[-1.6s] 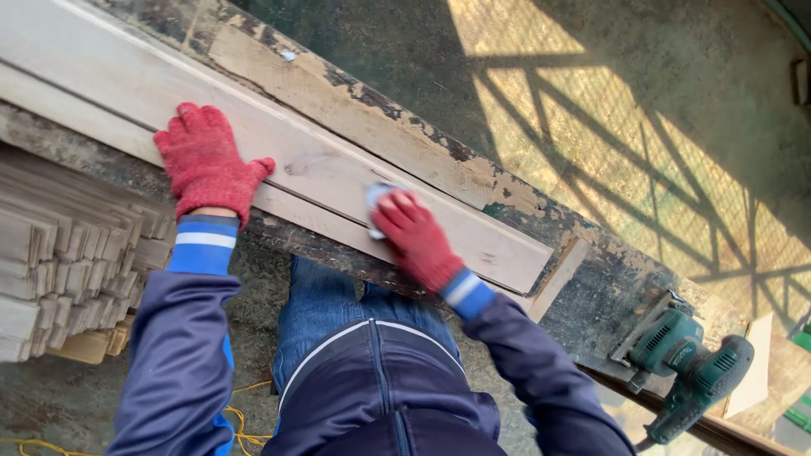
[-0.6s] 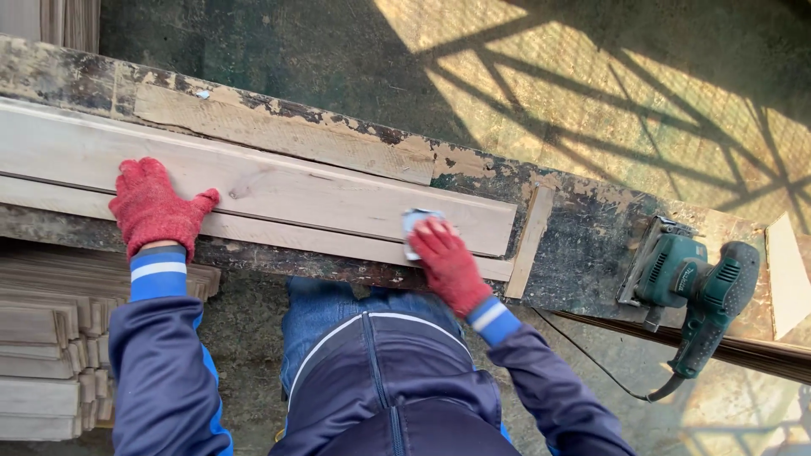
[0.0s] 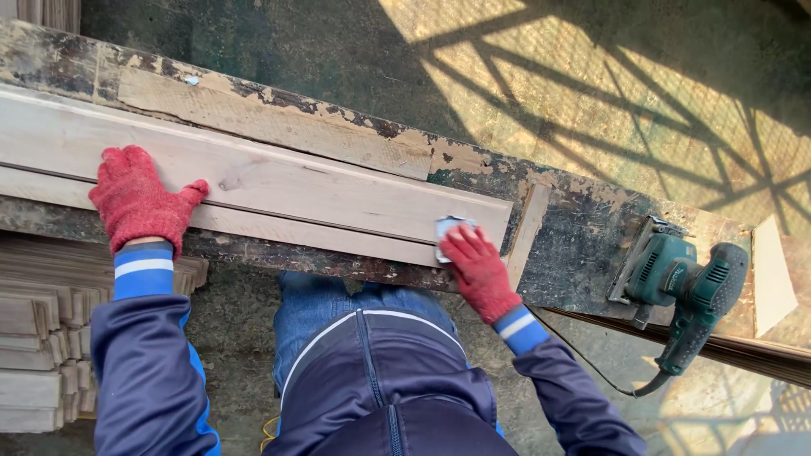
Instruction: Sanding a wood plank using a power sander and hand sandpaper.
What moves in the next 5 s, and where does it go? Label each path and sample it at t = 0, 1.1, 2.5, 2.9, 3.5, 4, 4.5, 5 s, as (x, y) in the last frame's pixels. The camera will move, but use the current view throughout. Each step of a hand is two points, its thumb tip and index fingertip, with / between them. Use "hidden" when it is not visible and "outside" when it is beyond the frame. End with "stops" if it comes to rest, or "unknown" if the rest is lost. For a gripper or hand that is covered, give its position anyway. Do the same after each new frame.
long pale grooved wood plank: (215, 168) (225, 169) hidden hidden (168, 209) (230, 207) outside outside
folded blue-grey sandpaper piece: (452, 234) (456, 227) (400, 340) (392, 341) (376, 245) (412, 260) (130, 262) (211, 264)
right hand: (449, 267)/(435, 240) (443, 253)/(443, 226) (384, 357)/(395, 346) (388, 354)/(397, 345) (402, 259)/(398, 235) (432, 271)/(441, 262) (150, 288)/(128, 274) (171, 285)/(193, 278)

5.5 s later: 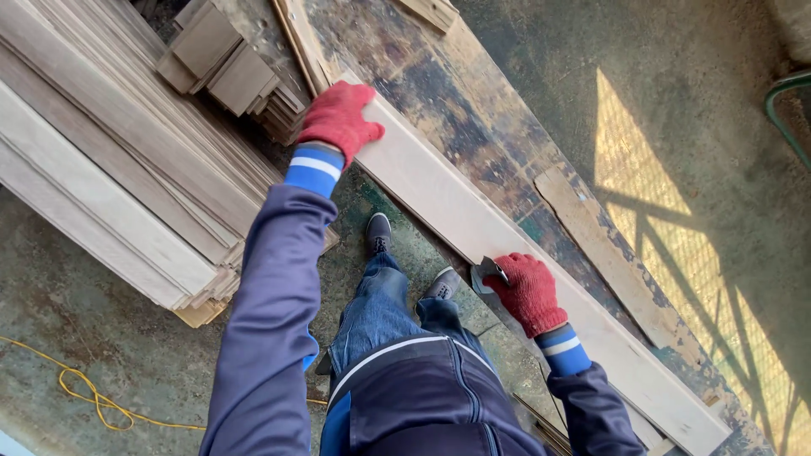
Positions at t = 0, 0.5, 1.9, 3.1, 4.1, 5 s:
long pale grooved wood plank: (507, 253) (462, 191) (486, 217) (557, 244) (654, 301) (668, 317)
folded blue-grey sandpaper piece: (489, 276) (379, 179) (416, 214) (475, 261) (524, 294) (640, 368)
left hand: (373, 132)/(362, 102) (381, 135)/(370, 111) (361, 110)/(377, 76) (465, 166)/(466, 118) (578, 240)/(584, 202) (574, 239)/(586, 202)
right hand: (488, 280)/(490, 268) (370, 189)/(384, 187) (402, 212)/(414, 216) (463, 261)/(476, 261) (537, 297)/(540, 293) (633, 365)/(640, 360)

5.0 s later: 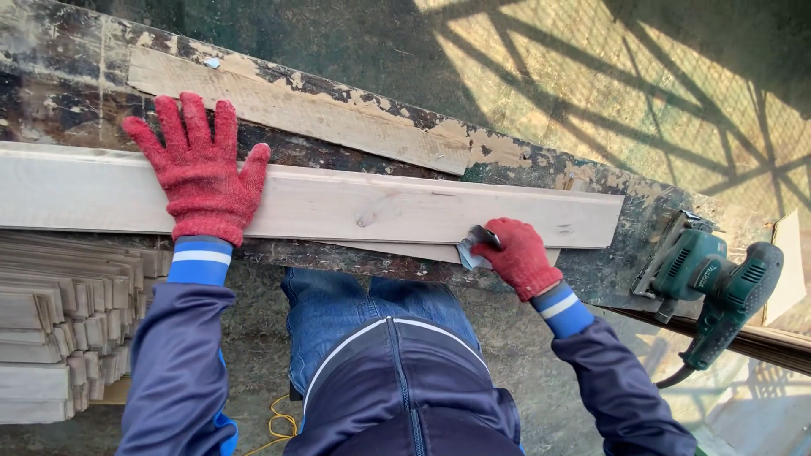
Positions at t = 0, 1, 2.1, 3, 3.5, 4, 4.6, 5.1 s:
long pale grooved wood plank: (298, 203) (374, 213) (394, 212) (410, 203) (123, 128) (33, 126) (233, 197) (298, 235)
folded blue-grey sandpaper piece: (476, 246) (437, 241) (557, 234) (567, 279) (586, 299) (591, 333) (615, 339) (592, 265)
left hand: (269, 144)/(227, 90) (437, 201)/(426, 160) (435, 198)/(427, 160) (398, 214)/(379, 175) (140, 73)/(155, 84) outside (230, 202)/(253, 199) (278, 235)/(293, 274)
right hand: (468, 247)/(473, 237) (439, 235)/(454, 227) (578, 232)/(580, 232) (558, 282)/(574, 277) (574, 304)/(582, 297) (576, 324)/(595, 326) (602, 338)/(620, 332) (580, 267)/(595, 257)

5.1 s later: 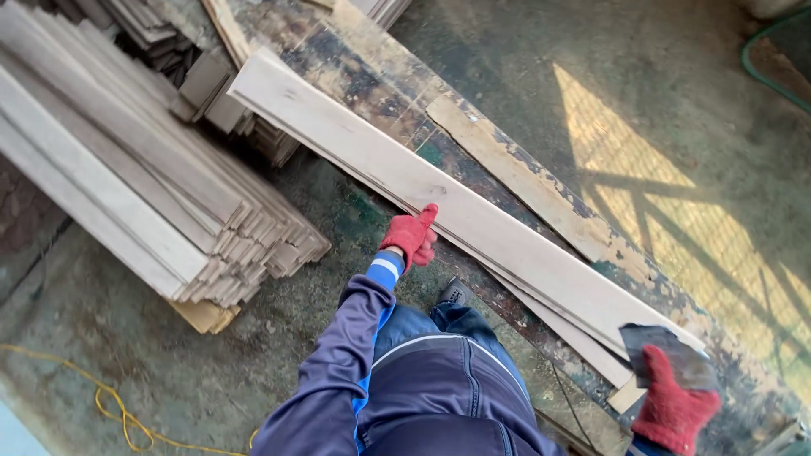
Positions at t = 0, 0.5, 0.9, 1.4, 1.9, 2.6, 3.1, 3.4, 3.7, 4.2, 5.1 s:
long pale grooved wood plank: (450, 209) (415, 191) (379, 148) (349, 125) (344, 127) (342, 122) (340, 118) (351, 126) (354, 124) (355, 121) (413, 161)
folded blue-grey sandpaper piece: (668, 356) (447, 229) (328, 153) (282, 135) (257, 123) (255, 117) (324, 156) (216, 86) (295, 132) (230, 95) (397, 193)
left hand: (433, 206)/(426, 237) (263, 190)/(260, 189) (237, 74)/(227, 66) (248, 61)/(237, 57) (246, 60)/(240, 56) (245, 56)/(236, 53) (245, 50)/(236, 47) (249, 60)/(240, 53) (255, 57)/(240, 53) (253, 64)/(242, 58) (401, 106)/(388, 65)
right hand: (656, 352)/(673, 352) (440, 232)/(447, 227) (321, 158)/(335, 158) (291, 137)/(291, 129) (268, 129)/(269, 120) (267, 124)/(261, 111) (327, 162)/(320, 152) (238, 90)/(230, 82) (307, 135)/(298, 129) (257, 104)/(250, 97) (408, 205)/(406, 194)

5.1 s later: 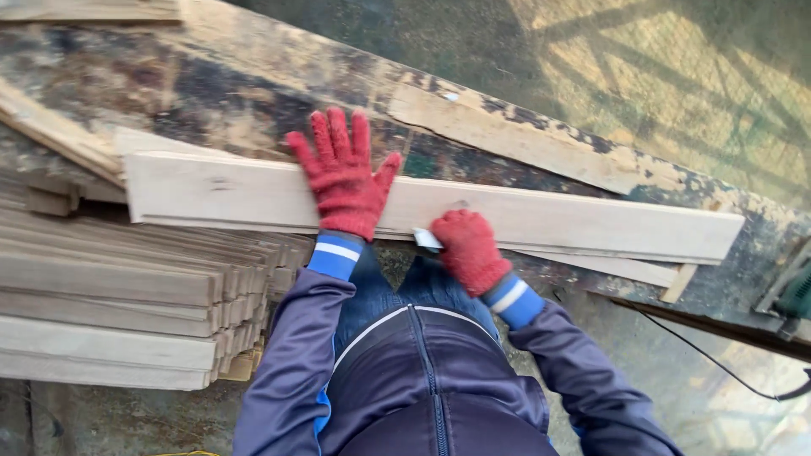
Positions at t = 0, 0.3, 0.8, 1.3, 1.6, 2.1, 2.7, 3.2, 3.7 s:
long pale grooved wood plank: (437, 209) (460, 214) (453, 216) (449, 209) (461, 208) (486, 223) (544, 243) stops
folded blue-grey sandpaper piece: (427, 239) (427, 248) (432, 254) (532, 241) (446, 242) (590, 253) (645, 258) (620, 263) (629, 261)
left hand: (396, 154)/(356, 109) (414, 161)/(380, 122) (403, 156)/(374, 117) (400, 154)/(373, 113) (407, 154)/(377, 112) (456, 158)/(456, 133) (577, 202)/(561, 171) stops
right hand: (444, 246)/(439, 238) (449, 241)/(446, 243) (453, 248)/(452, 242) (539, 244)/(539, 238) (462, 235)/(463, 232) (598, 252)/(600, 249) (644, 257)/(647, 254) (627, 252)/(635, 260) (645, 251)/(643, 254)

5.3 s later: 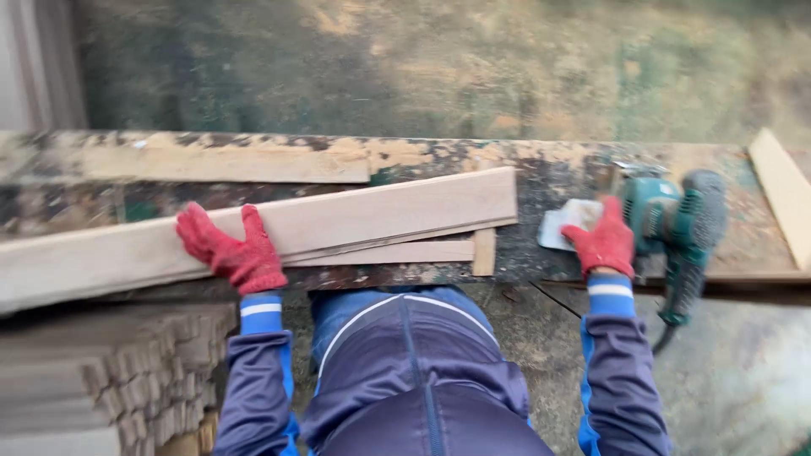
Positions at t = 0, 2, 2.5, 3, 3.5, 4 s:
long pale grooved wood plank: (247, 238) (181, 365) (122, 373) (0, 414) outside outside
left hand: (255, 204)/(195, 198) (161, 375)/(194, 370) (85, 413)/(107, 405) outside/(81, 447) outside outside

